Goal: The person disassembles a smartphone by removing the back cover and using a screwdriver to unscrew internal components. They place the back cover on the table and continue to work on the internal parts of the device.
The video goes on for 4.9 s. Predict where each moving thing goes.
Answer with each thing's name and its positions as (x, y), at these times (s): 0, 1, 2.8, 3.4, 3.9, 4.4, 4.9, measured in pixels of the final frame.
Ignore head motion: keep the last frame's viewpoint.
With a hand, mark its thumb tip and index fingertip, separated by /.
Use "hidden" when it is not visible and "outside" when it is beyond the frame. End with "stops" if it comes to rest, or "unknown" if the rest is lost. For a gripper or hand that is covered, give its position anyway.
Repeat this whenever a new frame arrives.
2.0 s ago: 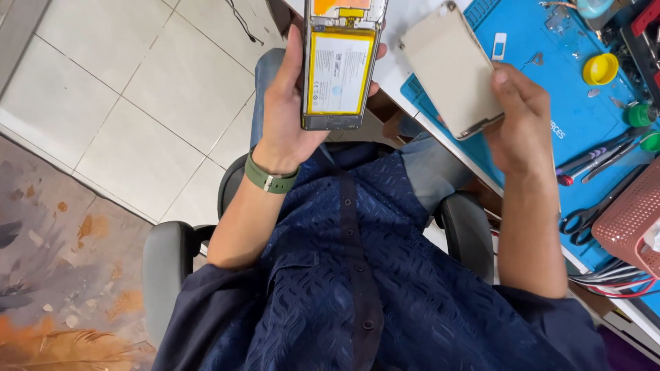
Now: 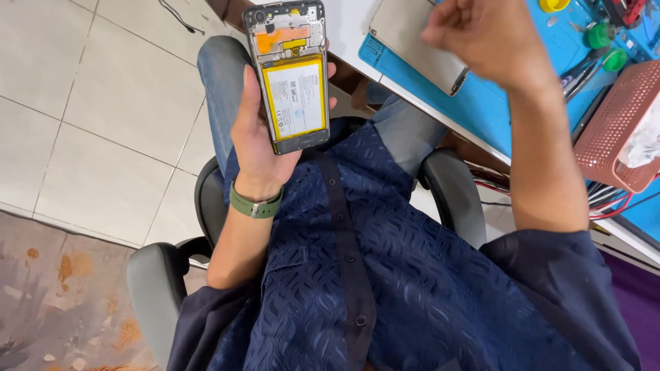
opened smartphone with yellow-edged battery: (290, 77) (288, 81) (289, 93) (302, 98) (331, 99) (330, 106) (350, 93)
beige phone back cover: (415, 43) (415, 43) (415, 43) (415, 43) (416, 37) (424, 22) (434, 1)
cream utility knife: hidden (504, 116) (504, 116) (504, 116) (506, 110) (508, 105) (509, 101)
left hand: (249, 76)/(297, 42) (248, 68)/(296, 41) (246, 93)/(296, 55) (262, 93)/(305, 57) (282, 92)/(344, 66) (277, 105)/(340, 74) (293, 91)/(361, 71)
right hand: (425, 36)/outside outside unknown

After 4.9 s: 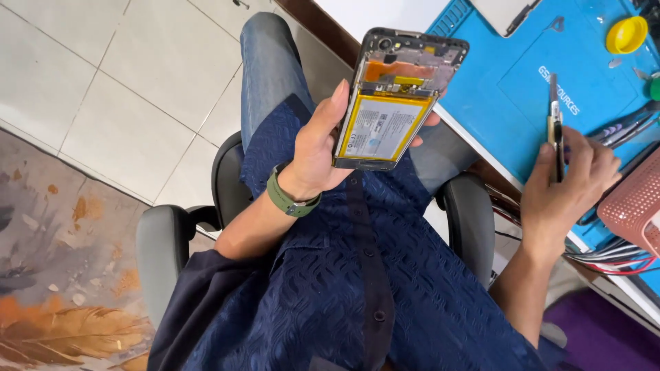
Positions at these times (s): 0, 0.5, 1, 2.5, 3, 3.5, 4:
opened smartphone with yellow-edged battery: (397, 100) (413, 130) (393, 139) (412, 101) (406, 78) (466, 79) (460, 66)
cream utility knife: (556, 134) (599, 130) stops
left hand: (341, 88)/(413, 79) (365, 118)/(430, 116) (350, 121)/(412, 118) (359, 80)/(436, 62) (355, 51)/(436, 38) (465, 119)/(432, 27) (446, 103)/(431, 6)
right hand: (551, 140)/(570, 130) (472, 144)/(498, 86) (428, 110)/(433, 79) (513, 92)/(515, 63) (487, 111)/(494, 73) (589, 119)/(593, 110) (593, 165)/(617, 146)

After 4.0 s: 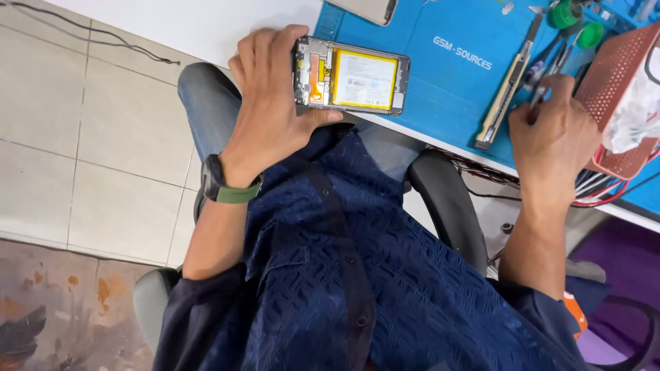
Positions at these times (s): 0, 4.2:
opened smartphone with yellow-edged battery: (351, 77) (348, 63)

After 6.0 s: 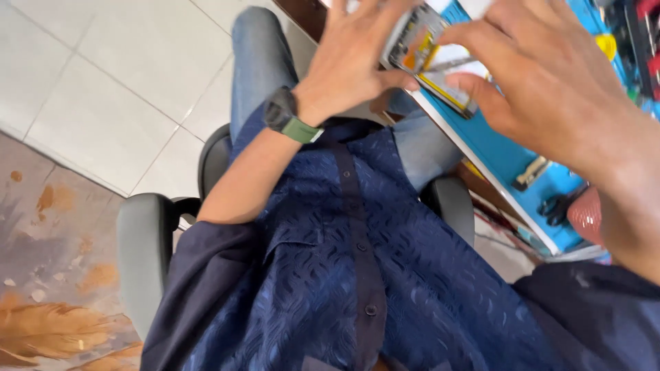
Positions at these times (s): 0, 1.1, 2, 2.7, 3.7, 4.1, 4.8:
opened smartphone with yellow-edged battery: (438, 60) (466, 37) (446, 55) (446, 52) stops
silver precision screwdriver with red cap: (459, 63) (470, 38) (489, 67) (487, 55) (483, 56) (462, 56) (468, 58)
left hand: (422, 91)/outside (428, 56)/(430, 47) (424, 39)/(425, 41) (428, 31)/(420, 41) (415, 28)/(437, 30) (428, 35)/(434, 37) (419, 37)/(430, 39)
right hand: (453, 81)/(452, 41) (492, 23)/(484, 21) (496, 74)/(496, 62) (491, 60)/(494, 49) (487, 62)/(489, 52) (471, 68)/(485, 53) (475, 66)/(475, 62)

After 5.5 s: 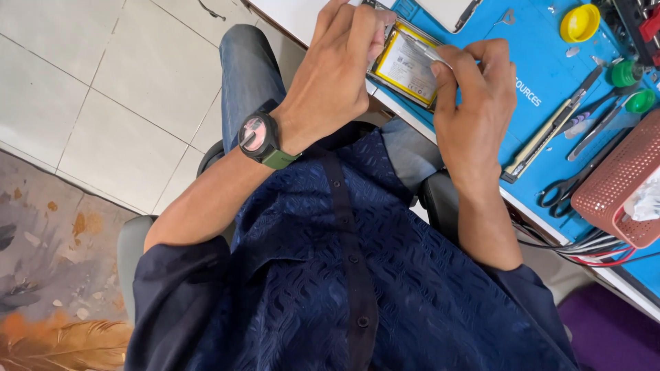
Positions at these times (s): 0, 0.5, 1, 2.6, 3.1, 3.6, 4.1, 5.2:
silver precision screwdriver with red cap: (429, 54) (433, 58) (431, 58) (443, 53) (435, 65) stops
left hand: (375, 42)/(385, 32) (360, 53)/(376, 43) (364, 53)/(381, 35) unknown
right hand: (441, 62)/(442, 51) (434, 64)/(436, 56) (432, 62)/(435, 56) (443, 60)/(448, 72) (435, 64)/(438, 67) (431, 62)/(437, 60) (430, 56)/(438, 53) (426, 63)/(432, 61)

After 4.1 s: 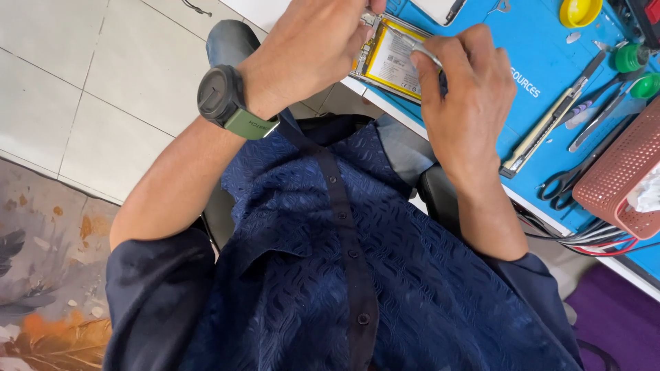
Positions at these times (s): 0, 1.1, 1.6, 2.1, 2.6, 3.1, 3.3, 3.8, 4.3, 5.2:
silver precision screwdriver with red cap: (427, 55) (423, 58) (422, 58) (422, 58) (425, 57) (428, 54) (427, 54) (438, 54) (458, 59) (413, 81)
left hand: (362, 25)/(370, 14) (370, 41)/(379, 23) (354, 42)/(366, 31) (359, 39)/(371, 27) (355, 41)/(366, 32) (348, 42)/(349, 40) (360, 34)/(349, 37) (349, 25)/(332, 33) outside (348, 64)/(359, 44)
right hand: (422, 50)/(431, 46) (418, 58)/(424, 55) (420, 59)/(426, 58) (420, 59)/(427, 60) (419, 58)/(427, 56) (423, 56)/(430, 55) (422, 54)/(431, 56) (433, 53)/(436, 51) (455, 65)/(458, 71) (409, 85)/(415, 75)

